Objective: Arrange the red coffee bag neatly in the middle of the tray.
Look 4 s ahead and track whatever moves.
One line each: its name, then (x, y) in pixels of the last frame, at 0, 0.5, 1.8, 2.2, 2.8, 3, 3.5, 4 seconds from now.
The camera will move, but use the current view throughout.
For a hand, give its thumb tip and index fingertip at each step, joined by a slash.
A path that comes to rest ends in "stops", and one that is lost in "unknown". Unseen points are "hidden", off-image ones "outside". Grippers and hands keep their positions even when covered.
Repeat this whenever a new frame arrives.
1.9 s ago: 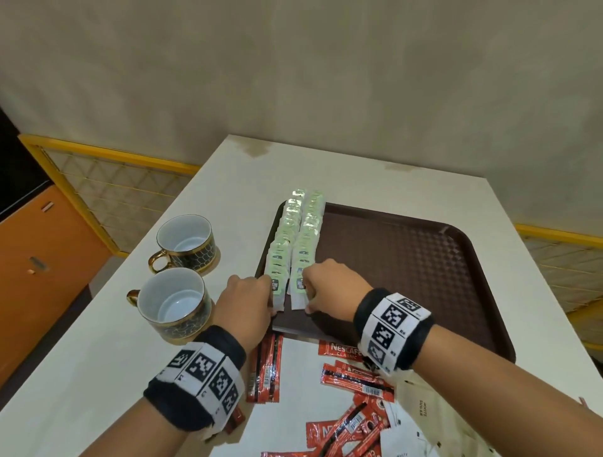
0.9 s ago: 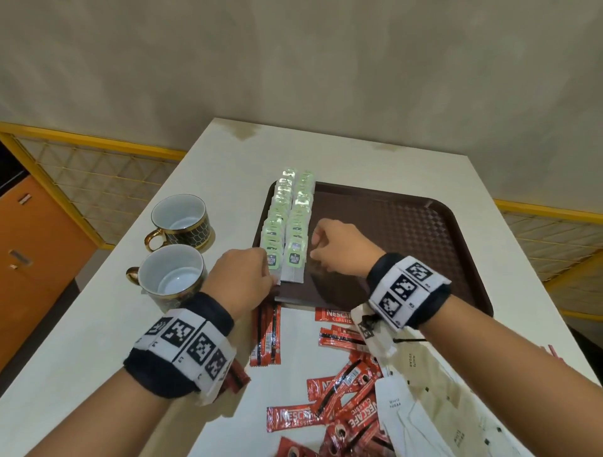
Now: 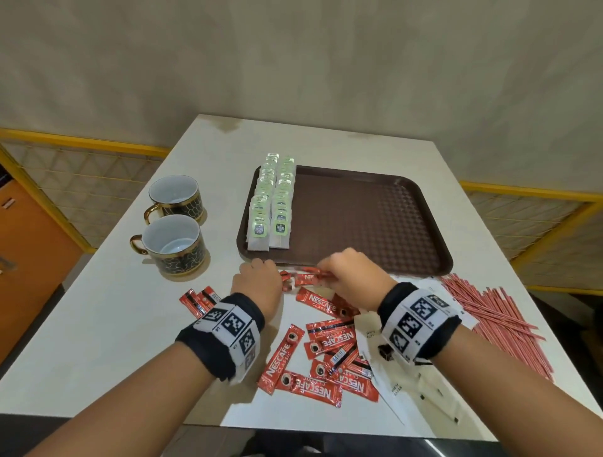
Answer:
bunch of red Nescafe sachets: (286, 280) (278, 232) (242, 268) (238, 271) (275, 242) (276, 238) (279, 232) (244, 230)
left hand: (264, 283)/(266, 270) (282, 243)/(289, 232) (263, 248)/(267, 249) (258, 246)/(256, 250) (297, 217)/(294, 217) (299, 214)/(289, 213) (311, 232)/(302, 231) (272, 225)/(275, 225)
right hand: (317, 279)/(325, 285) (317, 247)/(300, 256) (334, 350)/(328, 318) (324, 321)/(319, 316) (290, 239)/(277, 238) (287, 242)/(261, 261) (295, 252)/(280, 248) (275, 298)/(293, 256)

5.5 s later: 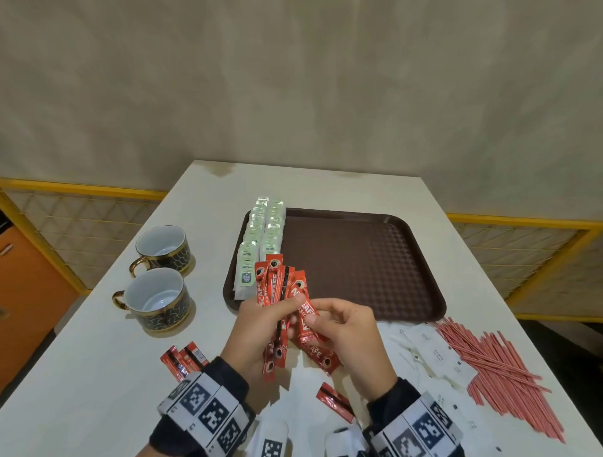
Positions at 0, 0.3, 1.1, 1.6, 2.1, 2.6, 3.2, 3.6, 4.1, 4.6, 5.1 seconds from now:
bunch of red Nescafe sachets: (278, 302) (295, 297) (293, 277) (296, 287) (300, 285) (299, 286) (266, 232) (256, 218) (252, 219) (248, 223) (250, 224)
pair of red Nescafe sachets: hidden hidden hidden hidden hidden hidden (319, 234) (307, 214) (305, 222) (296, 219) (296, 220)
left hand: (303, 296)/(300, 295) (321, 288)/(317, 290) (311, 262)/(314, 265) (317, 289)/(313, 285) (318, 303)/(306, 296) (317, 302)/(307, 297) (288, 244)/(283, 239) (276, 220)/(274, 218) (274, 224)/(272, 223) (268, 228)/(266, 226) (269, 230)/(268, 227)
right hand: (310, 316)/(301, 306) (328, 300)/(318, 301) (329, 290)/(320, 290) (318, 291)/(312, 272) (322, 280)/(324, 274) (325, 279)/(319, 273) (336, 235)/(335, 232) (317, 215)/(319, 214) (317, 217)/(325, 216) (306, 216)/(301, 216) (304, 212)/(299, 212)

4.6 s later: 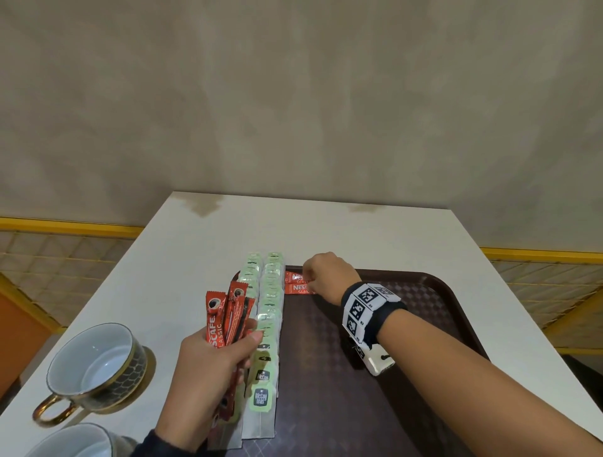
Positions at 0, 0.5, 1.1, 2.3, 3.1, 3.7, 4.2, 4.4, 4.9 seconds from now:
bunch of red Nescafe sachets: (229, 322) (232, 323) (229, 323) (292, 345) (273, 342) (262, 325) (245, 324) (244, 325) (283, 336)
red Nescafe sachet: hidden hidden hidden (310, 301) (332, 327) (317, 320) (325, 363) (334, 344) (334, 337)
red Nescafe sachet: hidden hidden hidden hidden (332, 356) (332, 356) (315, 349) (320, 329) (332, 327)
left hand: (259, 330)/(257, 325) (262, 332)/(259, 325) (259, 332)/(257, 328) (320, 326)/(326, 324) (302, 326)/(304, 320) (286, 317)/(289, 318) (272, 321)/(277, 331) (275, 319)/(274, 327) (321, 330)/(315, 328)
right hand: (314, 280)/(306, 279) (310, 274)/(304, 272) (314, 275)/(305, 277) (315, 307)/(316, 297) (362, 324)/(348, 333) (321, 316)/(318, 316) (343, 347)/(337, 354) (352, 334)/(343, 346) (331, 328)/(328, 326)

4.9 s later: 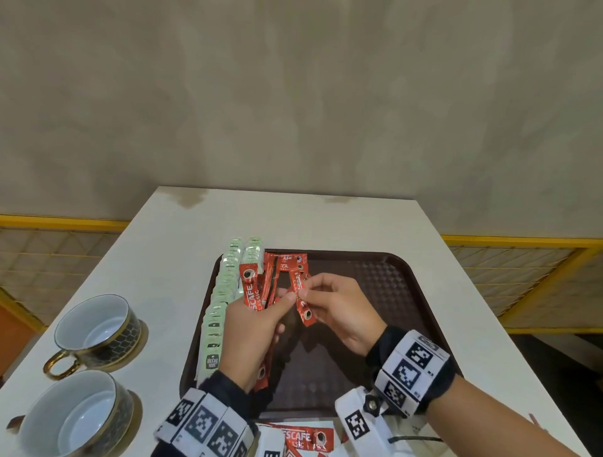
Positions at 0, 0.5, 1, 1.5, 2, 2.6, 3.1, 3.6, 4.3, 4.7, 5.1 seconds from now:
bunch of red Nescafe sachets: (259, 297) (243, 296) (246, 299) (241, 294) (210, 289) (215, 290) (245, 305) (261, 337) (263, 343) stops
red Nescafe sachet: (302, 297) (309, 288) (295, 309) (288, 307) (287, 272) (282, 275) (285, 271) stops
red Nescafe sachet: (301, 289) (284, 304) (289, 304) (285, 301) (284, 267) (280, 268) (283, 267) stops
pair of red Nescafe sachets: hidden hidden hidden hidden hidden hidden (256, 265) (306, 291) (330, 319) (309, 319) (306, 312)
left hand: (291, 291)/(286, 290) (270, 300)/(266, 300) (274, 301)/(273, 303) (270, 302)/(267, 299) (239, 294)/(234, 290) (242, 292)/(239, 290) (265, 285)/(277, 288) (295, 313)/(307, 306) (297, 312)/(305, 318) (299, 314)/(302, 320) (304, 317)/(307, 317)
right hand: (300, 291)/(298, 290) (320, 282)/(303, 280) (299, 305)/(302, 300) (306, 297)/(295, 288) (298, 270)/(296, 261) (291, 268)/(288, 256) (260, 247)/(258, 253) (324, 277)/(316, 272) (356, 299)/(340, 304) (322, 305)/(323, 294) (316, 300)/(316, 292)

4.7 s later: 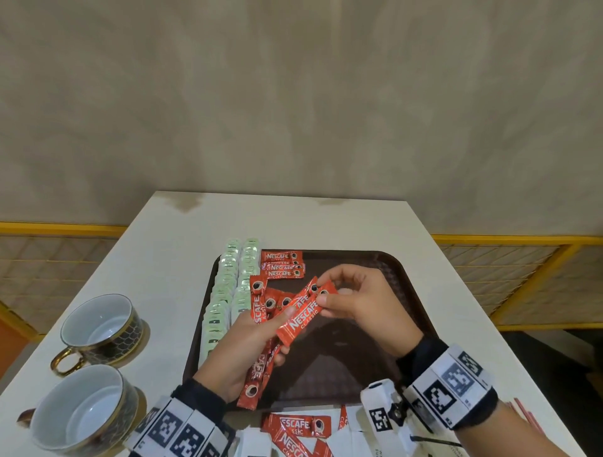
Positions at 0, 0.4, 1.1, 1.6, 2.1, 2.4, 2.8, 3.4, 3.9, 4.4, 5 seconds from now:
bunch of red Nescafe sachets: (263, 335) (266, 332) (230, 323) (225, 324) (227, 323) (224, 326) (255, 333) (249, 339) (263, 333) (247, 340) (235, 342)
pair of red Nescafe sachets: (305, 310) (303, 305) (293, 274) (286, 281) stops
red Nescafe sachet: hidden hidden hidden hidden hidden hidden hidden (300, 323) (298, 338) (310, 377) (325, 394)
red Nescafe sachet: hidden hidden hidden hidden hidden hidden hidden hidden hidden (267, 352) (292, 330)
left hand: (295, 305)/(298, 313) (301, 308)/(303, 309) (252, 307)/(259, 305) (247, 309)/(256, 306) (249, 308)/(258, 312) (249, 302)/(256, 298) (281, 314)/(288, 303) (275, 310)/(283, 317) (298, 342)/(290, 345) (263, 316)/(269, 300) (262, 318)/(272, 310)
right hand: (317, 297)/(318, 287) (311, 293)/(311, 286) (308, 268)/(309, 267) (300, 276)/(305, 270) (302, 286)/(306, 282) (298, 284)/(310, 277) (272, 298)/(272, 299) (318, 307)/(315, 308) (312, 313)/(310, 321) (314, 339)/(311, 339) (321, 351)/(322, 355)

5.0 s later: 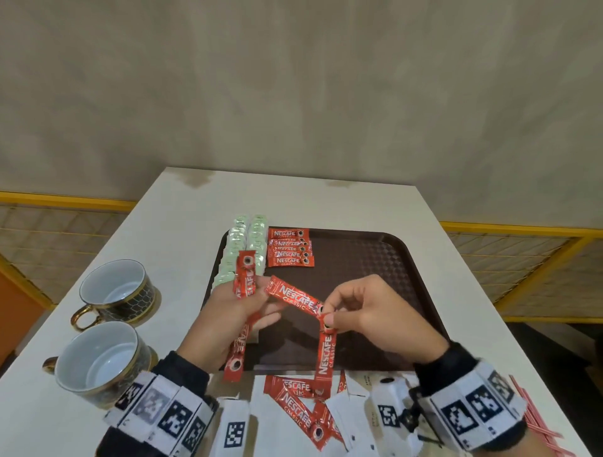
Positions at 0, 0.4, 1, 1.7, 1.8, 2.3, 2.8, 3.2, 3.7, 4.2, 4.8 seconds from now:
bunch of red Nescafe sachets: (242, 306) (246, 310) (273, 296) (284, 299) (285, 299) (291, 302) (272, 296) (198, 281) (199, 280) (204, 290) (230, 285)
red Nescafe sachet: (326, 356) (390, 341) (366, 298) (337, 312) (334, 312) (333, 310) (313, 295) (290, 256) (282, 262) (275, 262) (275, 262)
red Nescafe sachet: (297, 298) (330, 307) (317, 292) (330, 302) (329, 302) (327, 303) (308, 290) (288, 252) (282, 256) (276, 256) (276, 256)
left hand: (269, 286)/(279, 280) (278, 291)/(291, 289) (297, 299)/(297, 299) (317, 300)/(322, 311) (318, 305)/(321, 311) (319, 318)/(317, 317) (294, 308)/(295, 312) (227, 278)/(232, 276) (228, 274)/(235, 274) (212, 264)/(226, 276) (230, 261)/(247, 252)
right hand: (324, 318)/(325, 321) (353, 308)/(355, 315) (352, 271)/(352, 274) (339, 279)/(341, 282) (338, 280)/(342, 284) (337, 281)/(341, 281) (327, 283)/(328, 282) (310, 269)/(312, 265) (304, 267)/(315, 268) (295, 269)/(290, 267) (245, 290)/(257, 307)

